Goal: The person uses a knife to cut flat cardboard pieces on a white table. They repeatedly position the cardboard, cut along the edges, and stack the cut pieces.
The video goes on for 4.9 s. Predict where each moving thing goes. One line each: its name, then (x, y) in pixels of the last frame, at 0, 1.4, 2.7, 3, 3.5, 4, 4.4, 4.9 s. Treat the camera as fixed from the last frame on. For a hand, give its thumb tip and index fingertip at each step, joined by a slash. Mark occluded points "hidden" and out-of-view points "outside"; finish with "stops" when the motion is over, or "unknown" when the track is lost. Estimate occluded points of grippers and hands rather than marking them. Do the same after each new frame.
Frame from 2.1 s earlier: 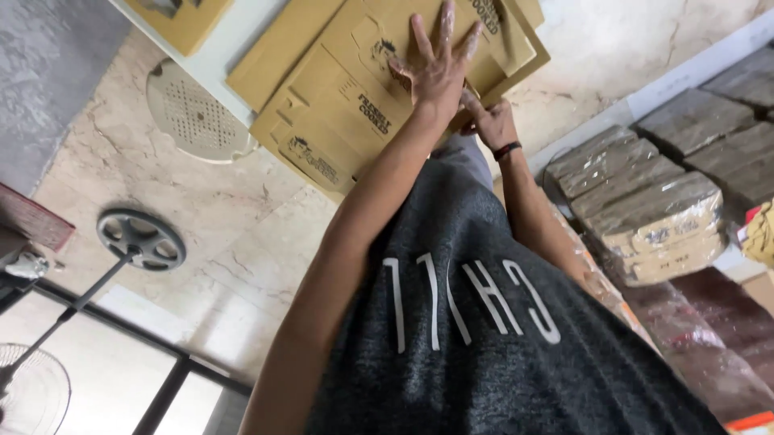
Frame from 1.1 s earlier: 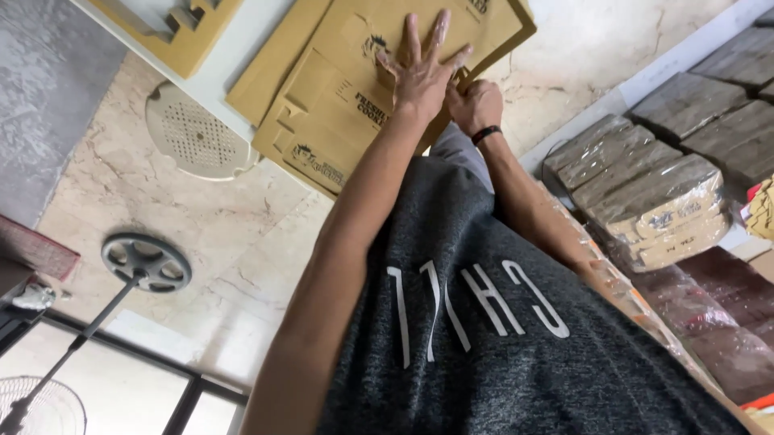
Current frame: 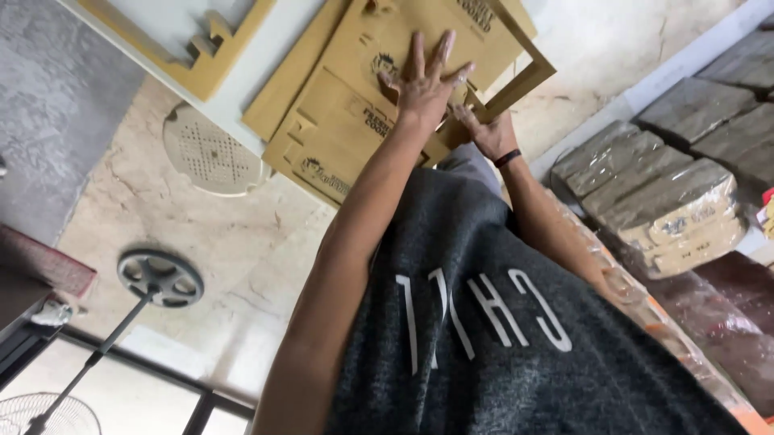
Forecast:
printed die-cut cardboard box blank: (435, 51) (435, 51) outside outside outside outside stops
cardboard offcut frame: (397, 94) (392, 69) (398, 58) (386, 81) (380, 83) stops
left hand: (420, 94)/(473, 54) (501, 106)/(503, 25) (533, 124)/(518, 97) (594, 53)/(539, 4) outside outside outside (413, 157)/(395, 142)
right hand: (460, 97)/(475, 92) (532, 22)/(532, 15) (571, 8)/outside outside outside outside outside (546, 90)/(535, 94)

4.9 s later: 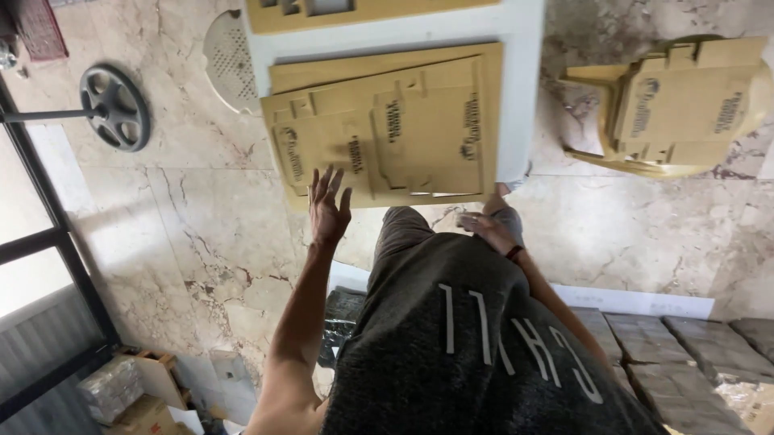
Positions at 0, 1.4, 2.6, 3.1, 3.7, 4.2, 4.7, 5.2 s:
printed die-cut cardboard box blank: (321, 147) (321, 147) (334, 138) stops
cardboard offcut frame: (375, 135) (387, 163) (368, 136) (356, 140) (340, 101) outside outside outside
left hand: (350, 189)/(346, 169) (319, 181)/(356, 161) (291, 232)/(303, 181) (266, 186)/(285, 168) (197, 116)/(216, 93) outside (272, 26)/outside (248, 44)/(203, 0)
right hand: (474, 226)/(469, 222) (328, 192)/(332, 203) (314, 189)/(318, 197) (402, 219)/(419, 184) (479, 102)/(517, 110) outside (468, 13)/outside (440, 30)/outside

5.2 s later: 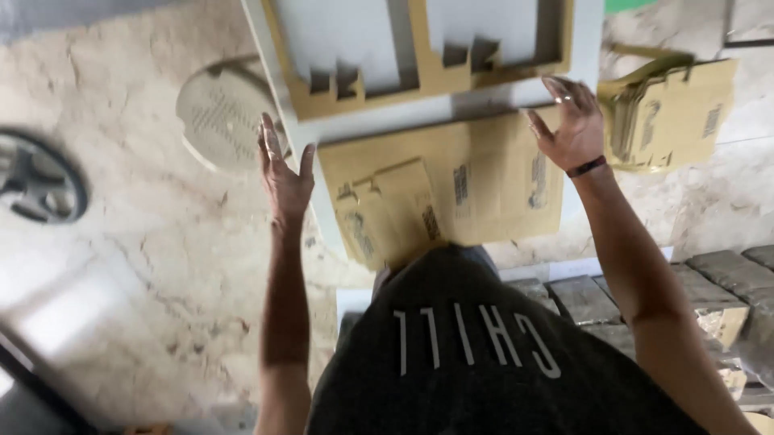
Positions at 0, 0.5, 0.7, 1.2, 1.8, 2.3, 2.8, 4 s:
printed die-cut cardboard box blank: (387, 217) (384, 223) (384, 235) (495, 202) (731, 162) (683, 123) stops
stack of printed cardboard sheets: (450, 184) (450, 184) (450, 184) (450, 184) (450, 184) (450, 184) (450, 184) (447, 200)
left hand: (318, 152)/(273, 120) (358, 262)/(340, 249) (351, 274)/(339, 264) (462, 252)/(450, 231) (707, 211)/(689, 193) (644, 222)/(650, 201) (367, 238)/(342, 232) (329, 168)/(342, 139)
right hand: (525, 117)/(538, 88) (428, 254)/(438, 227) (424, 245)/(429, 225) (557, 221)/(566, 204) outside (606, 233)/(606, 228) (575, 224)/(582, 220) (550, 212)/(563, 208)

